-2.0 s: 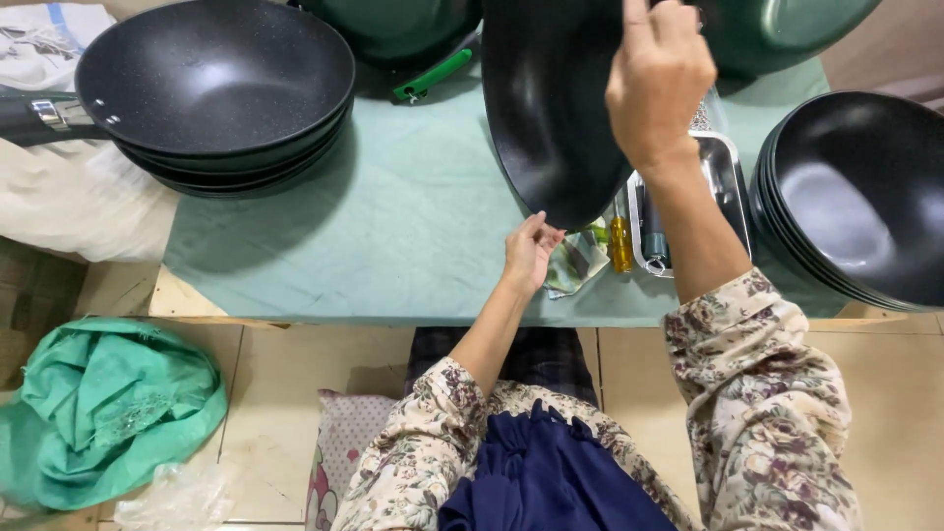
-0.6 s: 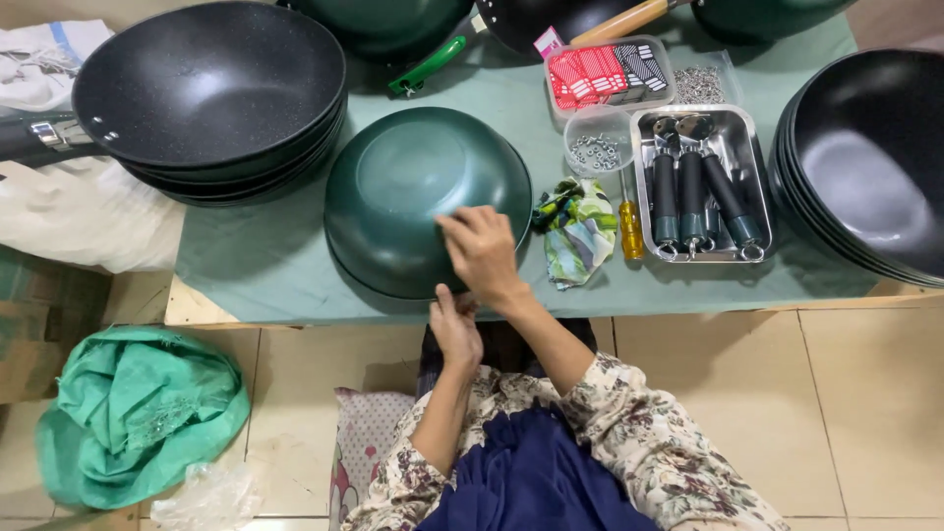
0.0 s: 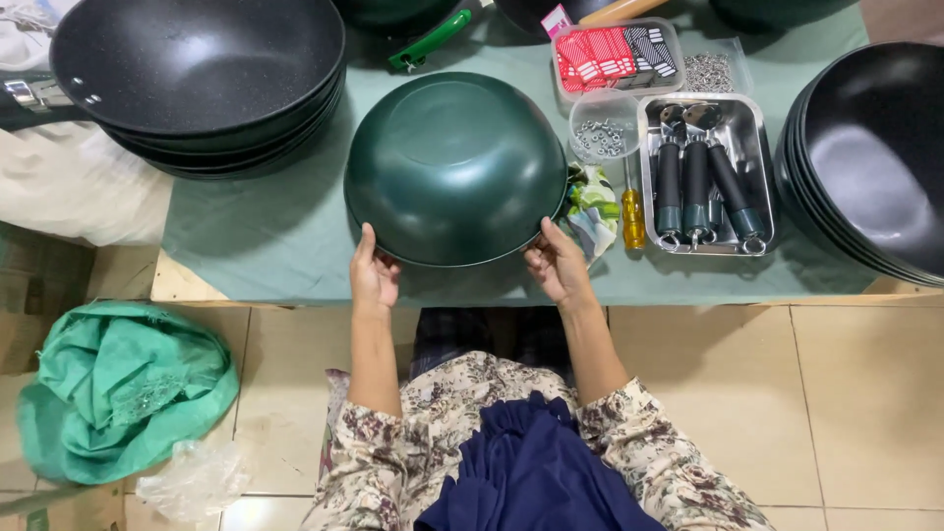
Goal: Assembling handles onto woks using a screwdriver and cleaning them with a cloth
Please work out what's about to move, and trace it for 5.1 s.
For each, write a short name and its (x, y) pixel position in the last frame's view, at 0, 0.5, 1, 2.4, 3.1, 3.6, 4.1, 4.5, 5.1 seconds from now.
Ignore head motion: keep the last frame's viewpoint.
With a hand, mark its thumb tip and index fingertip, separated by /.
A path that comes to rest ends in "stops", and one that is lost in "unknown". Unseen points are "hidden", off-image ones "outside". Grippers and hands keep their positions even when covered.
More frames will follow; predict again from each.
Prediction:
dark green wok with black interior: (456, 170) (467, 153) (459, 144) (457, 161) (464, 168) (466, 172) (464, 167) (461, 150) (461, 150)
green and white patterned cloth: (592, 211) (592, 211) (573, 197) (481, 261) (473, 264) (462, 267) (462, 269) (472, 270) (472, 270)
left hand: (367, 218)/(378, 229) (416, 235)/(425, 233) (439, 235)/(441, 234) (428, 232)/(431, 235) (428, 237)/(432, 237) (428, 240)/(424, 233) (428, 236)/(390, 219) (522, 206)/(523, 185) (675, 233)/(690, 209)
right hand: (548, 222)/(535, 226) (528, 232)/(522, 237) (561, 229)/(557, 218) (500, 262)/(493, 248) (489, 262)/(482, 247) (479, 268)/(475, 247) (480, 268)/(474, 248) (602, 226)/(599, 213) (699, 211)/(712, 191)

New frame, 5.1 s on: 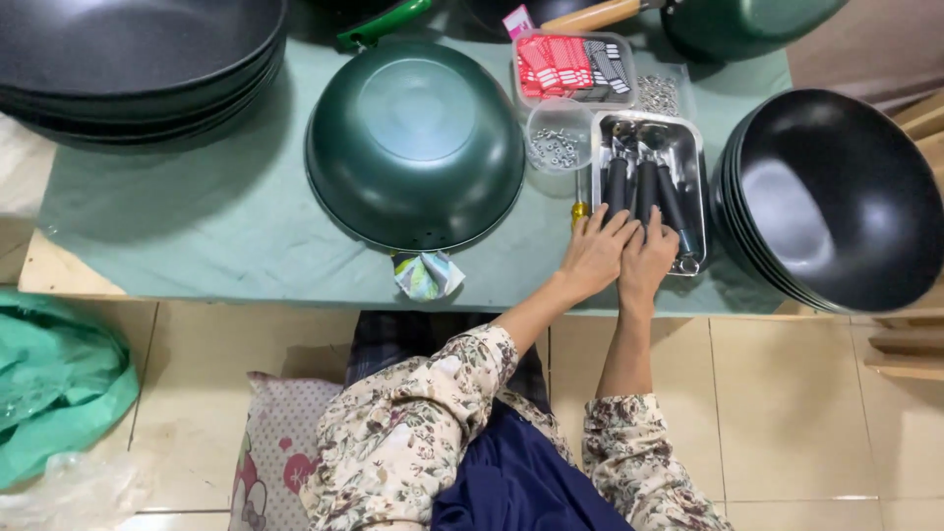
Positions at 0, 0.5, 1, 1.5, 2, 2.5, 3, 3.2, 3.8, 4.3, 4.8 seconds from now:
black wok handle with metal bracket: (646, 187) (514, 139) (423, 122) (435, 127) stops
left hand: (621, 245)/(636, 224) (505, 180)/(507, 152) (418, 140)/(423, 121) (439, 128)/(435, 105) (560, 110)/(559, 115) (542, 120)/(533, 113) (542, 114)/(532, 109) (542, 113)/(532, 110) (541, 116)/(531, 108) (543, 111)/(531, 93) (542, 118)/(533, 114)
right hand: (643, 225)/(657, 207) (520, 197)/(531, 169) (427, 180)/(432, 148) (510, 152)/(507, 132) (556, 129)/(553, 123) (556, 137)/(548, 134) (563, 123)/(554, 128) (563, 122)/(556, 128) (565, 129)/(562, 138) stops

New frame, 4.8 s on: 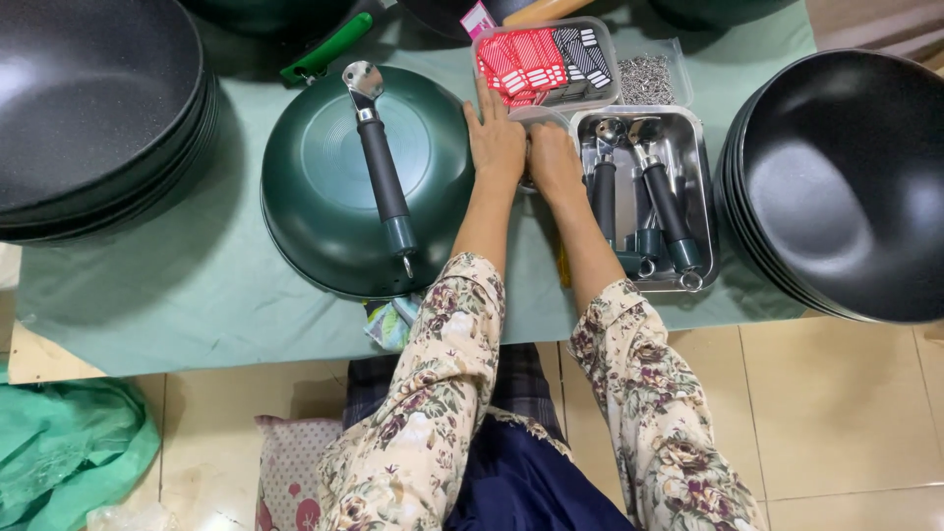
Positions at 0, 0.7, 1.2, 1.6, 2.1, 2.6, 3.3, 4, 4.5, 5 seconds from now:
dark green wok with black interior: (369, 181) (369, 181) (369, 181) (369, 181) (369, 181) (370, 184) (373, 204) (377, 224) (380, 230) (385, 229)
black wok handle with metal bracket: (381, 167) (381, 167) (381, 167) (381, 167) (381, 167) (402, 192) (465, 394) (441, 393) stops
small metal screws: hidden (529, 233) (513, 269) (502, 293) stops
left hand: (515, 133)/(505, 127) (529, 241)/(521, 232) (500, 302)/(492, 294) (504, 341)/(499, 324) (352, 320)/(358, 314) (352, 307)/(343, 287) (384, 305)/(391, 304) (395, 316)/(399, 308) (400, 317)/(398, 306) (404, 313)/(400, 303)
right hand: (535, 140)/(536, 149) (548, 213)/(549, 196) (510, 295)/(504, 288) (526, 304)/(522, 288) (398, 246)/(411, 217) (412, 250)/(412, 259) (465, 480)/(481, 426) (430, 481)/(439, 432) (430, 471)/(427, 430) (423, 474)/(424, 430)

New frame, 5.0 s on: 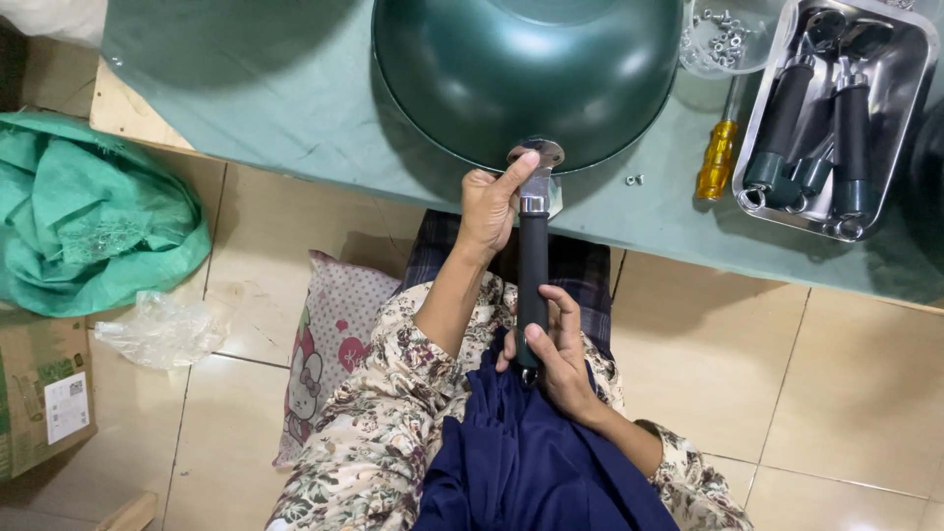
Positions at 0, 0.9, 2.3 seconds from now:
dark green wok with black interior: (527, 68) (525, 69) (534, 31)
left hand: (537, 165)/(533, 153) (529, 165)/(527, 156) (536, 130)/(535, 149)
right hand: (532, 329)/(541, 287) (539, 331)/(539, 287) (559, 141)/(564, 131)

